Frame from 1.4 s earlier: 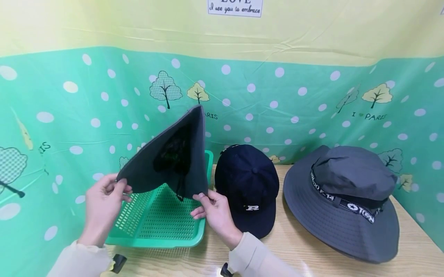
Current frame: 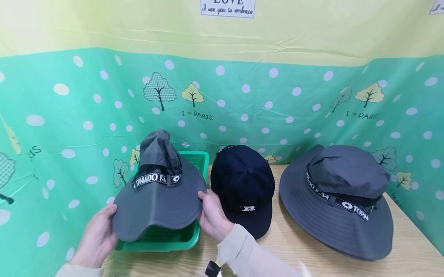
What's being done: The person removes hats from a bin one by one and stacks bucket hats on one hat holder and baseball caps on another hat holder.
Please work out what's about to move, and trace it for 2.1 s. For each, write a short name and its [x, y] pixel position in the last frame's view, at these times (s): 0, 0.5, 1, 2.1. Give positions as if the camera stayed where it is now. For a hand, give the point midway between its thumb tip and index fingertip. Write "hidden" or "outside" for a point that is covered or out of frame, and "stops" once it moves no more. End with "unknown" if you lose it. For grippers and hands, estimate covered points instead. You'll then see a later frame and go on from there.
dark gray bucket hat with lettered band: [160, 185] [152, 194] [152, 190] [226, 190]
right hand: [194, 190] [195, 187] [203, 179] [279, 185]

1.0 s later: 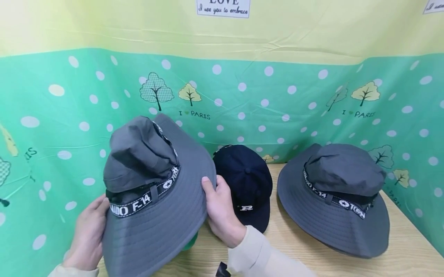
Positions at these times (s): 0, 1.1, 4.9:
dark gray bucket hat with lettered band: [149, 190] [223, 189] [339, 189]
left hand: [105, 194] [163, 179] [290, 181]
right hand: [200, 179] [276, 184] [383, 204]

